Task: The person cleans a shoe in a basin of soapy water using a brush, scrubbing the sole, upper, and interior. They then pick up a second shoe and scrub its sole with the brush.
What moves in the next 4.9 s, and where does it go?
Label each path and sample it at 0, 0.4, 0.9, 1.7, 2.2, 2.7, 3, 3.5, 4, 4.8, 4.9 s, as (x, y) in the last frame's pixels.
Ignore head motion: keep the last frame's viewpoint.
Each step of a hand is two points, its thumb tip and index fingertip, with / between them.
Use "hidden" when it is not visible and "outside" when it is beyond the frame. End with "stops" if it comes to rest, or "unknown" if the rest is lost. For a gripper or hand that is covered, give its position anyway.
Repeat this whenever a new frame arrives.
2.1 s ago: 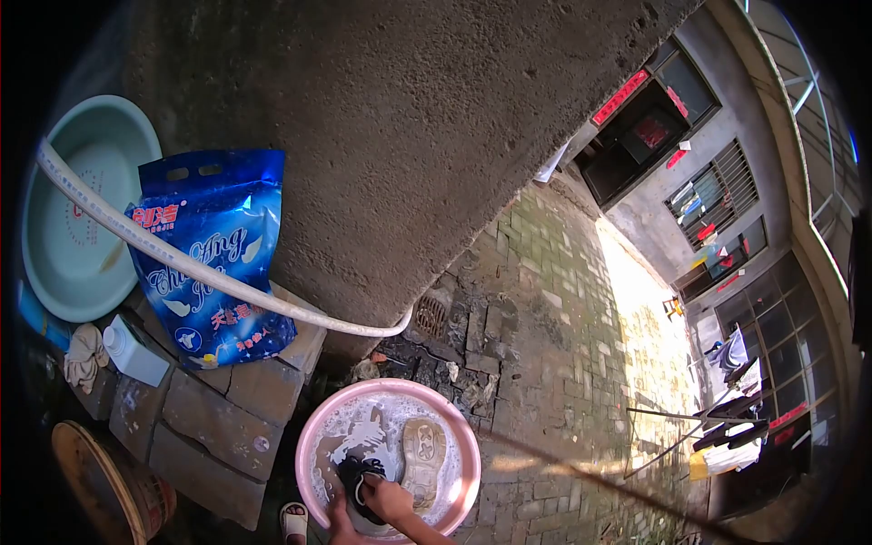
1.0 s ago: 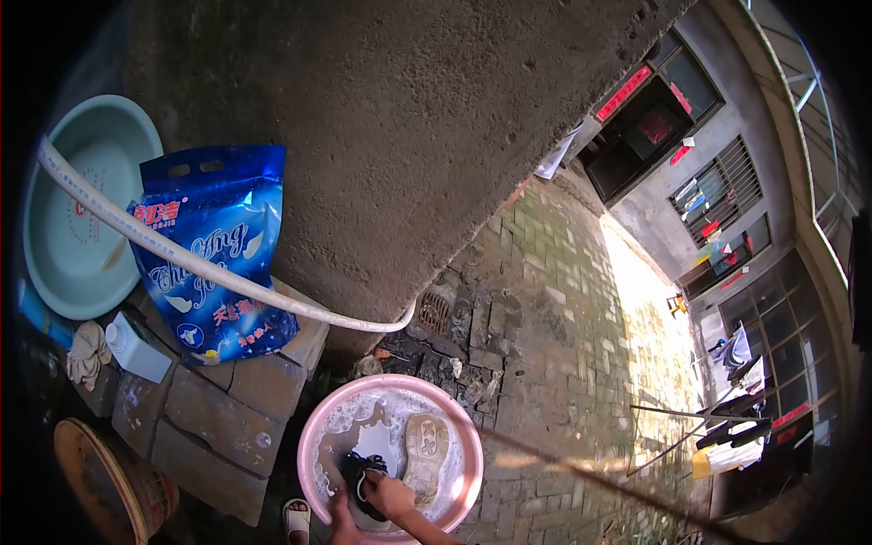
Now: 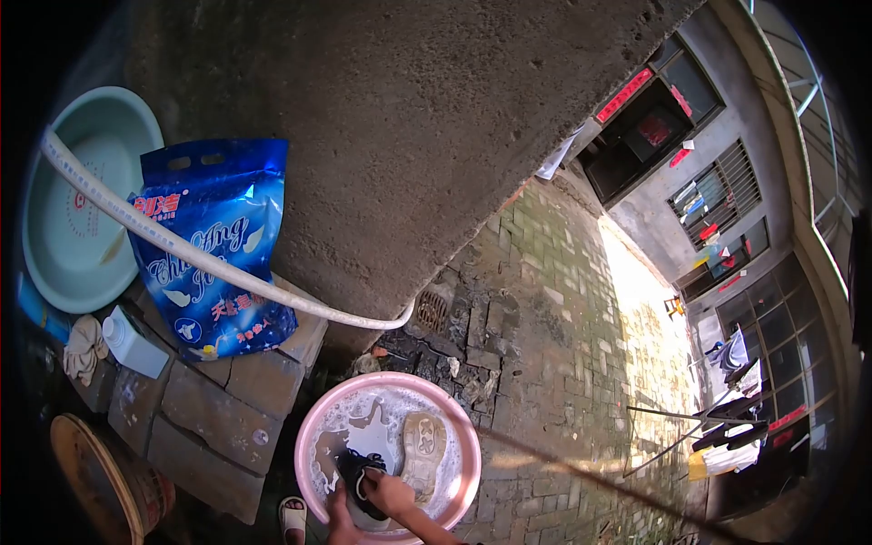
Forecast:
black sneaker with pale sole: (358, 481) (361, 483) (357, 482) (367, 483) (378, 488) stops
right hand: (362, 481)/(365, 474) (381, 496)/(375, 485) (356, 480)/(359, 469) (367, 481)/(368, 472) (384, 488)/(383, 481) (383, 484)/(380, 476) (401, 497)/(392, 483) (379, 481)/(378, 475) (379, 485)/(378, 478) (391, 497)/(378, 482) (375, 489)/(371, 477)

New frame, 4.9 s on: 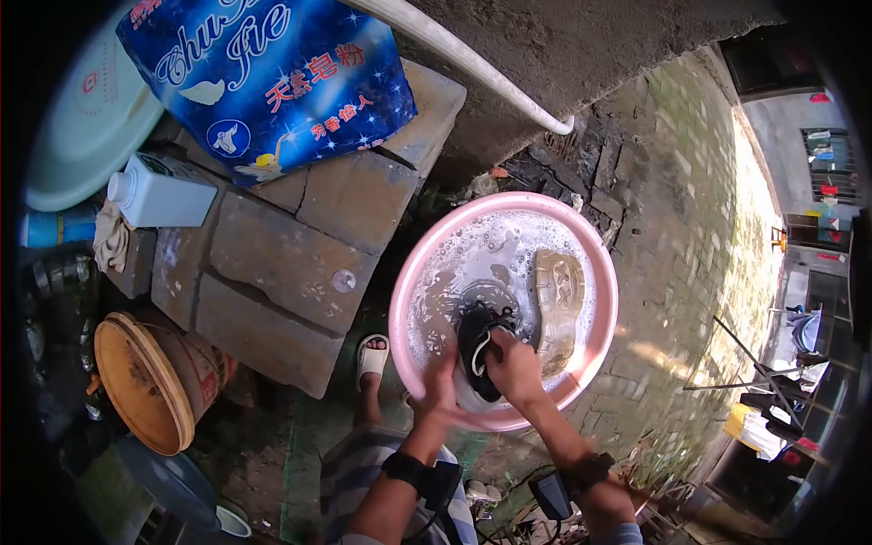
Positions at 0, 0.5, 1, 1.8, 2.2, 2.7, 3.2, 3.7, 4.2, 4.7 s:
black sneaker with pale sole: (478, 347) (475, 346) (481, 344) (473, 344) (480, 332) (471, 325) (514, 386) (497, 377) (507, 376) (510, 382)
wooden brush with green bristles: (504, 357) (495, 350) (506, 357) (517, 368) (581, 373) (580, 322) (542, 327) (532, 312) (498, 324) (545, 319)
left hand: (446, 347)/(466, 344) (448, 345)/(468, 342) (451, 343)/(465, 340) (449, 344)/(464, 337) (469, 348)/(474, 341) (489, 367)/(459, 331) (492, 387)/(487, 347) (449, 374)/(449, 347) (489, 353)/(503, 322) (508, 340)/(516, 327)
right hand: (488, 357)/(484, 339) (503, 365)/(492, 343) (510, 370)/(502, 350) (545, 392)/(520, 366) (605, 417)/(601, 384) (579, 370)/(573, 346) (549, 364)/(534, 352) (534, 381)/(540, 330) (521, 380)/(514, 342) (553, 378)/(549, 340)

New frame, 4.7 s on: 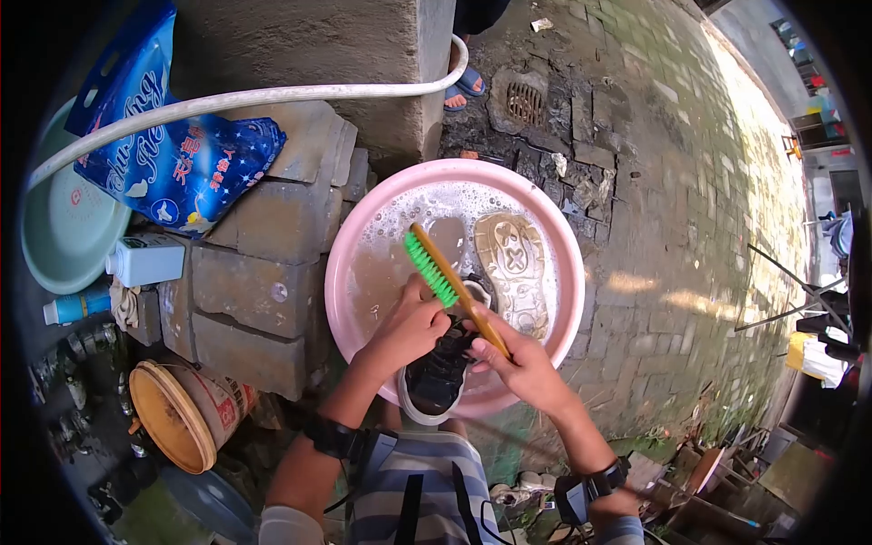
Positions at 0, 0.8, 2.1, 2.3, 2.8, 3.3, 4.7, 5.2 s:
black sneaker with pale sole: (440, 360) (436, 356) (415, 350) (409, 343) (411, 349) (408, 341) (410, 349) (413, 351)
wooden brush with green bristles: (451, 283) (508, 327) (420, 333) (413, 330) (412, 329) (408, 316) (405, 318) (406, 334)
left hand: (440, 316)/(450, 301) (445, 336)/(444, 318) (416, 359)/(415, 352) (417, 362)/(417, 354) (418, 363)/(415, 357) (417, 366)/(418, 357) (420, 374)/(420, 363) (424, 374)/(424, 362)
right hand: (474, 348)/(468, 307) (536, 349)/(530, 331) (416, 351)/(419, 329) (420, 350)/(424, 334) (417, 346)/(419, 325) (419, 337)/(423, 322) (413, 333)/(418, 319) (419, 341)/(428, 336)

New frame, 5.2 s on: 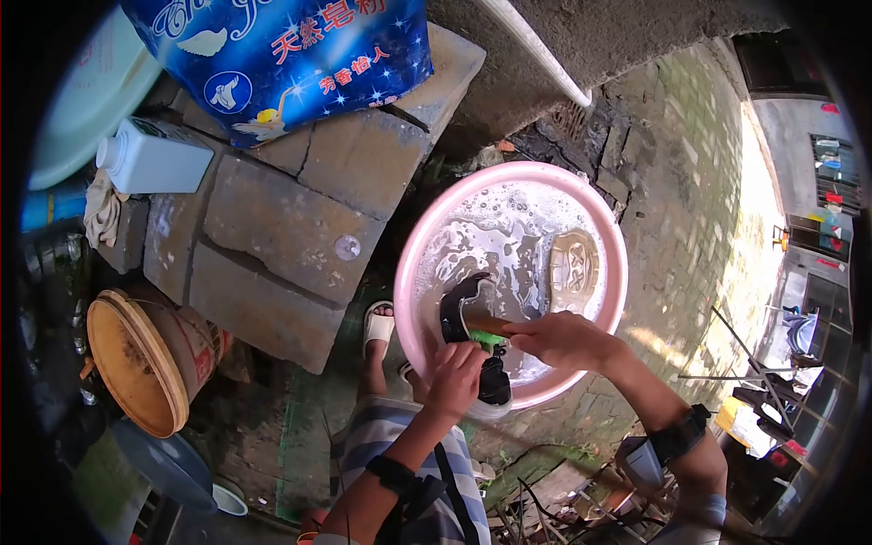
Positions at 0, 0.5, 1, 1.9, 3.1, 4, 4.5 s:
right hand: (516, 341)/(510, 334) (510, 345)/(503, 331) (498, 339)/(493, 325) (515, 353)/(506, 337) (497, 346)/(490, 327) (515, 360)/(507, 341) (504, 350)/(498, 330)

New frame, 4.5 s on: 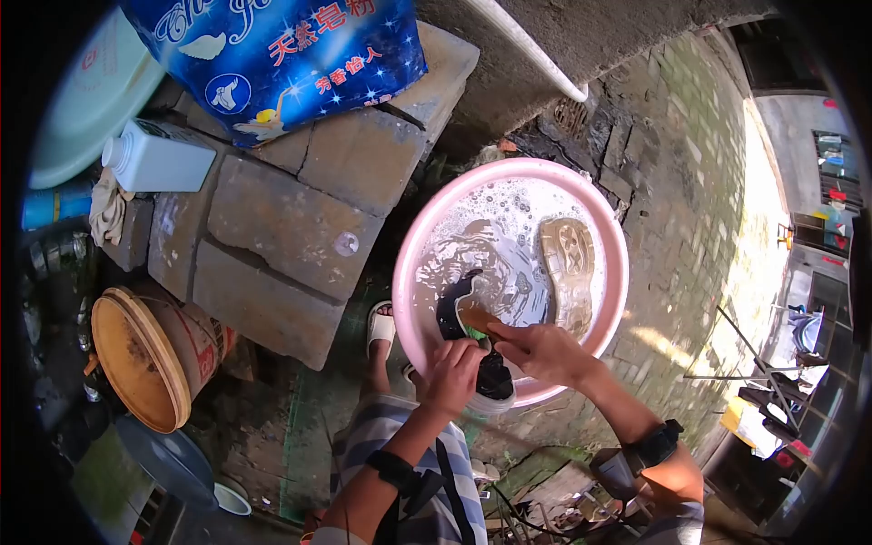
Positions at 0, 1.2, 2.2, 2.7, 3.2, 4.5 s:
black sneaker with pale sole: (473, 341) (502, 318) (498, 321) (487, 311) (484, 328) (476, 330)
wooden brush with green bristles: (484, 323) (564, 347) (550, 340) (575, 340) (528, 347) (493, 338)
left hand: (478, 361)/(485, 349) (511, 299)/(493, 290) (502, 305)/(486, 289) (482, 286)/(459, 282) (452, 315)/(460, 319) (483, 339)/(438, 307)
right hand: (503, 346)/(497, 326) (562, 388)/(573, 355) (547, 375)/(556, 351) (564, 383)/(576, 360) (530, 392)/(542, 362) (509, 379)/(507, 351)

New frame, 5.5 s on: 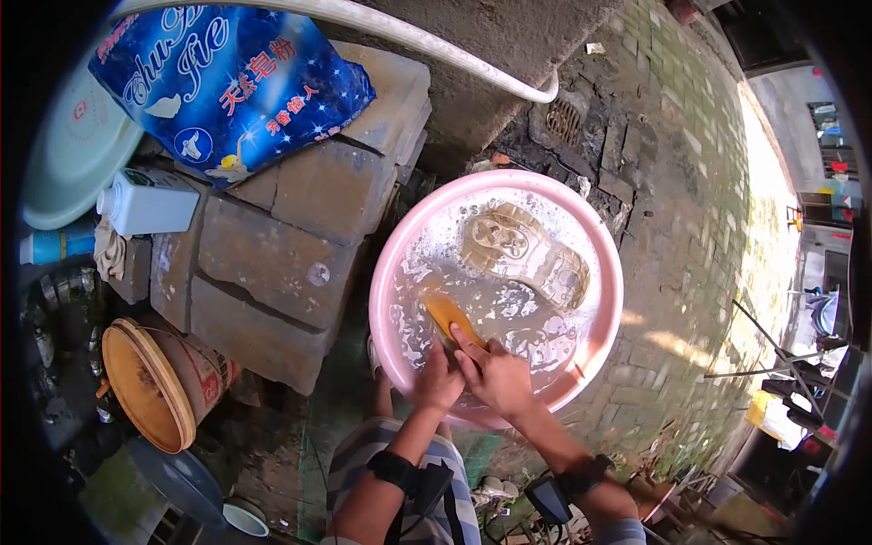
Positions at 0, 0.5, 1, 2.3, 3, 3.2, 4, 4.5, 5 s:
black sneaker with pale sole: (452, 347) (472, 363) (466, 345) (461, 335) (454, 327) (460, 324) (458, 320) (462, 321) (459, 337)
wooden brush with green bristles: (454, 327) (505, 324) (490, 341) (535, 331) (512, 352) (548, 339) (536, 324) (544, 364) (475, 311)
left hand: (469, 358)/(448, 340) (470, 357)/(447, 335) (475, 361)/(451, 340) (476, 349)/(469, 337) (471, 337)/(446, 327) (471, 336)/(448, 325) (472, 332)/(453, 323) (471, 336)/(452, 323) (461, 341)/(459, 340)
right hand: (461, 358)/(457, 330) (498, 334)/(503, 319) (492, 384)/(502, 354) (533, 363)/(538, 342) (507, 398)/(515, 370) (540, 367)/(548, 346) (528, 352)/(537, 334) (525, 399)/(542, 376) (470, 322)/(471, 301)

